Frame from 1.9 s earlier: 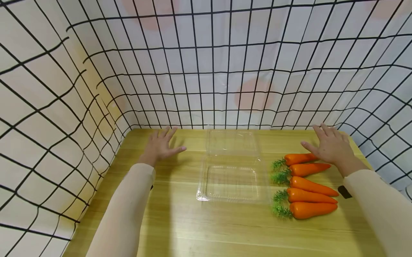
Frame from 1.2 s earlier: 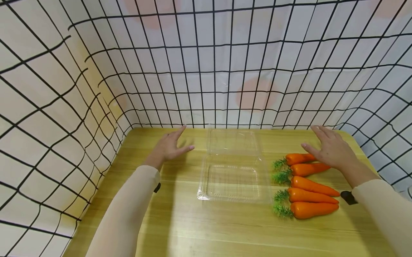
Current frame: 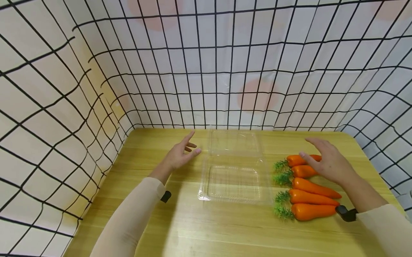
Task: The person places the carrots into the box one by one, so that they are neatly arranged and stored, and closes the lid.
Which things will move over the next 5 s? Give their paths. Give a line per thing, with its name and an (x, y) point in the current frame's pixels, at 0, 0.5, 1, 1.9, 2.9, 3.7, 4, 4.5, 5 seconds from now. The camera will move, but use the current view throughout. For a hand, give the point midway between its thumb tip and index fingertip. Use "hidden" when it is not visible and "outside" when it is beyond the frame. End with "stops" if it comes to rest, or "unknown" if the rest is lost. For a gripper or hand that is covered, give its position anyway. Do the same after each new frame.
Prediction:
orange toy carrot with green leaves: (311, 211) (311, 211) (311, 211) (311, 211) (308, 214) (310, 209) (314, 203) (314, 192) (310, 187)
left hand: (201, 139) (204, 142) (205, 145) (207, 151) (210, 154) stops
right hand: (304, 146) (306, 153) (305, 164) (308, 199) (302, 213) (304, 208) (309, 201) (311, 189) (308, 184)

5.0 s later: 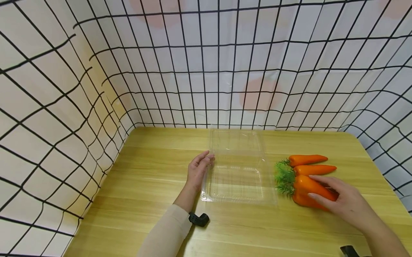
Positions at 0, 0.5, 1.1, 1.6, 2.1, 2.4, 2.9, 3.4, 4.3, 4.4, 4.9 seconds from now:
orange toy carrot with green leaves: (313, 188) (294, 184) (281, 180) (270, 180) (262, 181) (257, 181) (247, 184) (239, 187) (236, 192) stops
right hand: (311, 185) (292, 183) (279, 179) (268, 179) (260, 180) (255, 181) (245, 184) (236, 187) (232, 191) stops

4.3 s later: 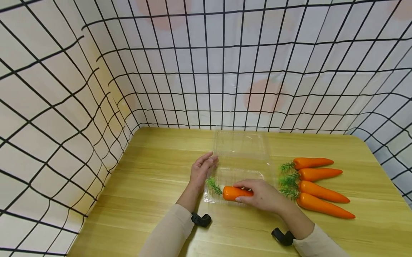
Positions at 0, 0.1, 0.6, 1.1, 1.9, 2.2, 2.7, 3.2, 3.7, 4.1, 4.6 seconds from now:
right hand: (236, 193) (236, 193) (237, 193) (239, 188) (277, 182) (293, 187) (313, 192) (312, 200) stops

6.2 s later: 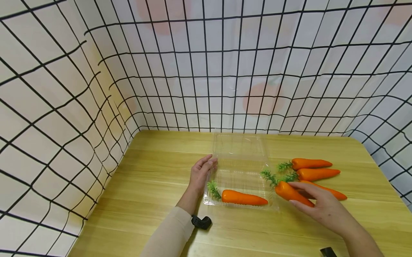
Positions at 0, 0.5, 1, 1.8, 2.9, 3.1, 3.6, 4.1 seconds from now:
orange toy carrot with green leaves: (294, 195) (287, 193) (279, 191) (268, 191) (256, 190) (254, 189) (247, 189) (243, 188)
right hand: (290, 192) (284, 190) (276, 188) (264, 188) (252, 187) (250, 187) (243, 188) (238, 186)

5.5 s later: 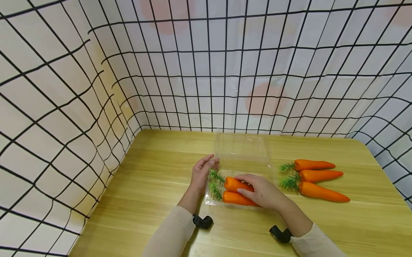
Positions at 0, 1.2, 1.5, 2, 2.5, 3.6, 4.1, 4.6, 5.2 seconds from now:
orange toy carrot with green leaves: (320, 192) (320, 192) (320, 192) (320, 192) (320, 192) (316, 191) (316, 192) (315, 190) (311, 184)
right hand: (238, 184) (238, 185) (238, 184) (246, 176) (281, 162) (316, 185) (316, 191) (314, 189) (312, 181)

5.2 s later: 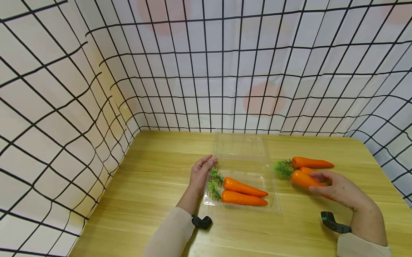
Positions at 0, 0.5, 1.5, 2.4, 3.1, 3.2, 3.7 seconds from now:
orange toy carrot with green leaves: (308, 183) (310, 174) (297, 170) (282, 169) (269, 170) (267, 170) (258, 174)
right hand: (310, 180) (311, 174) (298, 169) (285, 168) (272, 169) (269, 170) (260, 175)

